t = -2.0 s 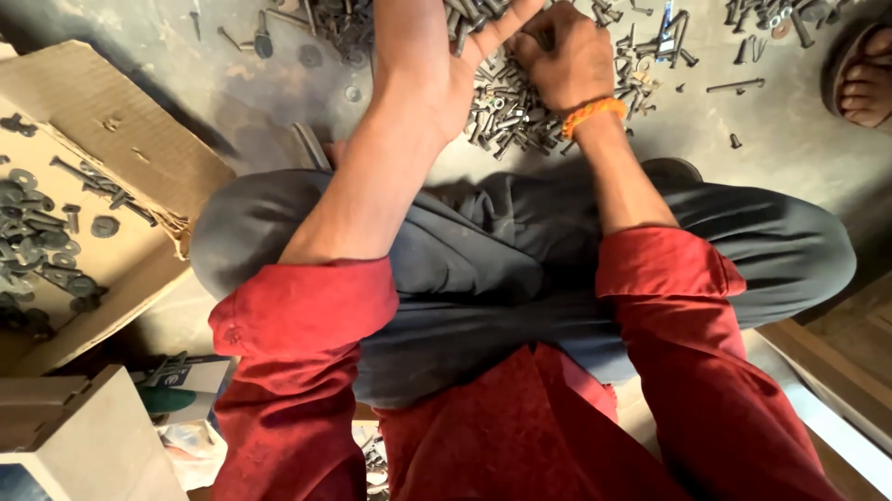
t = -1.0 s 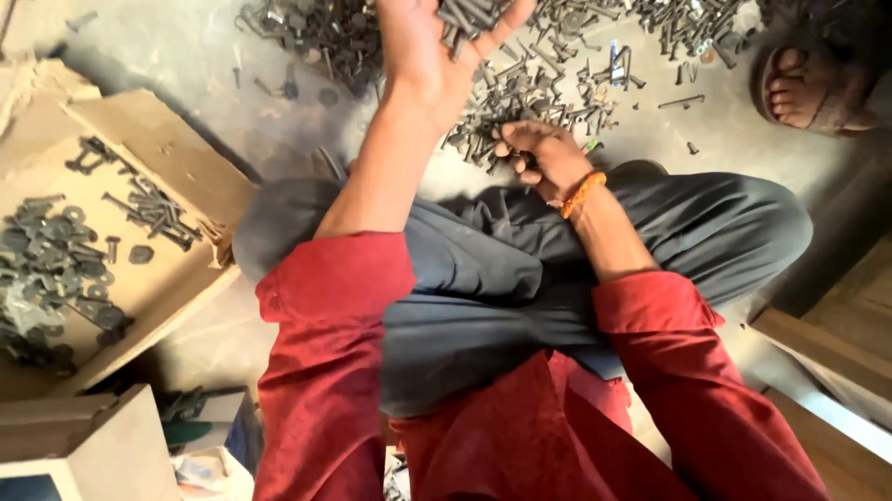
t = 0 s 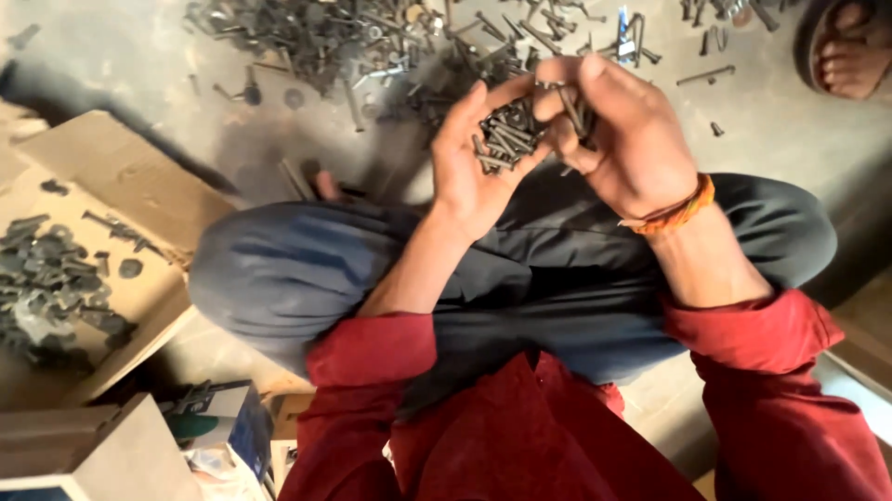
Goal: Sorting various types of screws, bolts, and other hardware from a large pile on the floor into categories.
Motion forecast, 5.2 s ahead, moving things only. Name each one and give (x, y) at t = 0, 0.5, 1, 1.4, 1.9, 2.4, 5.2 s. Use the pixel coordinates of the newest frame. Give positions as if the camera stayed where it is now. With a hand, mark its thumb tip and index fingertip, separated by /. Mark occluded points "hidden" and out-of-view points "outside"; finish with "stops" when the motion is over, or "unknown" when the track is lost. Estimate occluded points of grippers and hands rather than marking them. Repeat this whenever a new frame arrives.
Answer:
large handful of dark bolts: (507, 135) (509, 142) (514, 150) (506, 147) (506, 130) (505, 145) (347, 29)
small handful of dark bolts: (574, 114) (574, 123) (559, 114) (569, 111) (594, 96) (620, 79) hidden
left hand: (473, 87)/(530, 80) (485, 86)/(529, 92) (490, 91)/(545, 100) (478, 92)/(523, 97) (468, 84)/(527, 74) (479, 83)/(535, 90) outside
right hand: (592, 74)/(550, 83) (669, 34)/(547, 61) (671, 40)/(541, 59) (604, 114)/(558, 66) (591, 136)/(564, 55) (640, 25)/(617, 21) unknown

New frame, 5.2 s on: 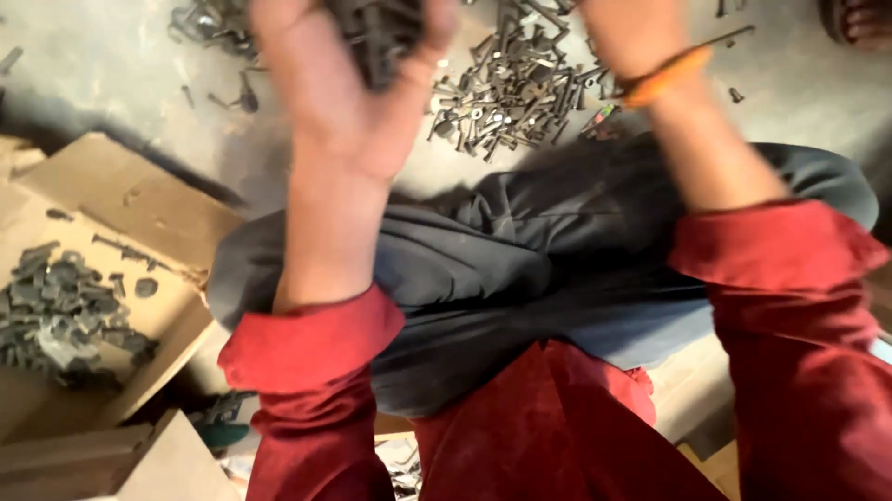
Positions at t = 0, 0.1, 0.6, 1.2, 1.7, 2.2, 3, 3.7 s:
large handful of dark bolts: (379, 31) (348, 23) (368, 40) (391, 8) (436, 32) (447, 36) (476, 46) (428, 38)
left hand: outside outside outside outside outside outside outside/(494, 5) outside

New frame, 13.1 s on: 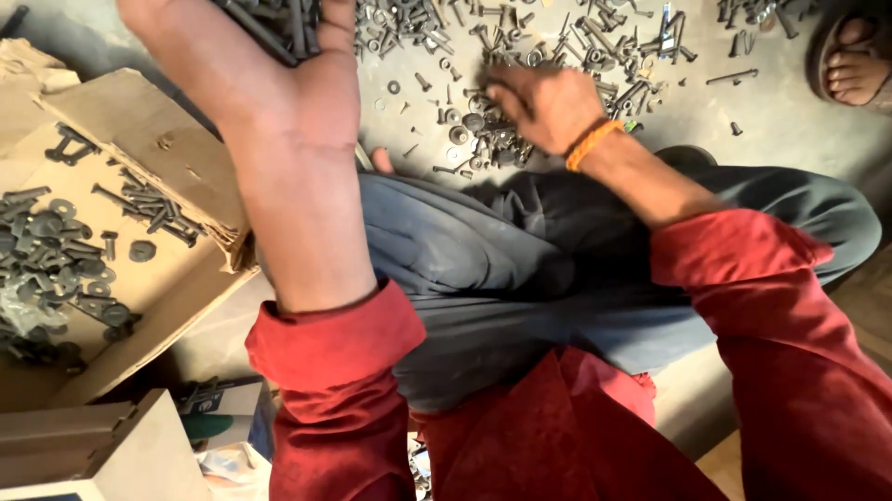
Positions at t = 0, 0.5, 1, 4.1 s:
right hand: (488, 94)/(483, 65) (432, 84)/(424, 49) (538, 42)/(544, 42) (532, 33)/(540, 27)

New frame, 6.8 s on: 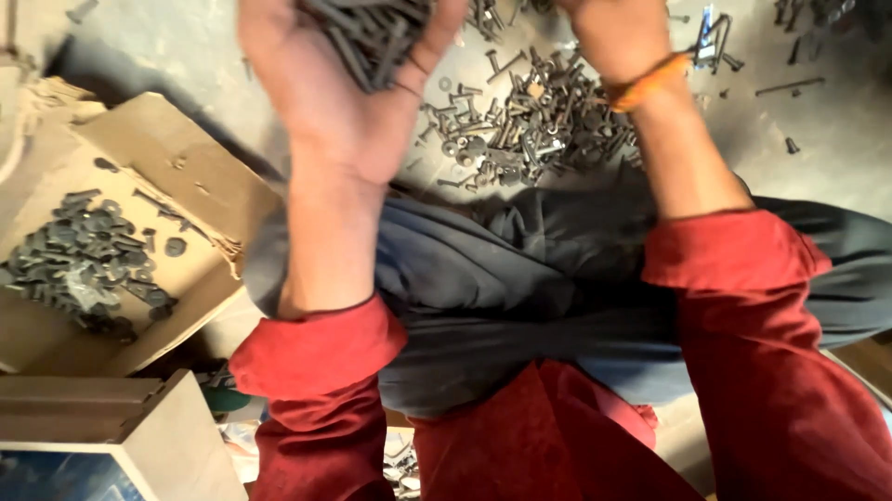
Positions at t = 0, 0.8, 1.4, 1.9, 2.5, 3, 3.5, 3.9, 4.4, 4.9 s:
large handful of dark bolts: (369, 33) (444, 63) (313, 56) (316, 65) (283, 70) (259, 71) (271, 70) (285, 67) (315, 56) (283, 61)
left hand: outside outside outside (234, 7)/outside (186, 7)/outside (155, 12)/outside (155, 19)/outside (168, 21)/outside (194, 33)/outside (162, 7)/outside
right hand: (572, 7)/(576, 10) outside/(564, 0) (485, 49)/(496, 32) (467, 57)/(476, 36) (455, 39)/(470, 15) (472, 14)/(471, 4) unknown

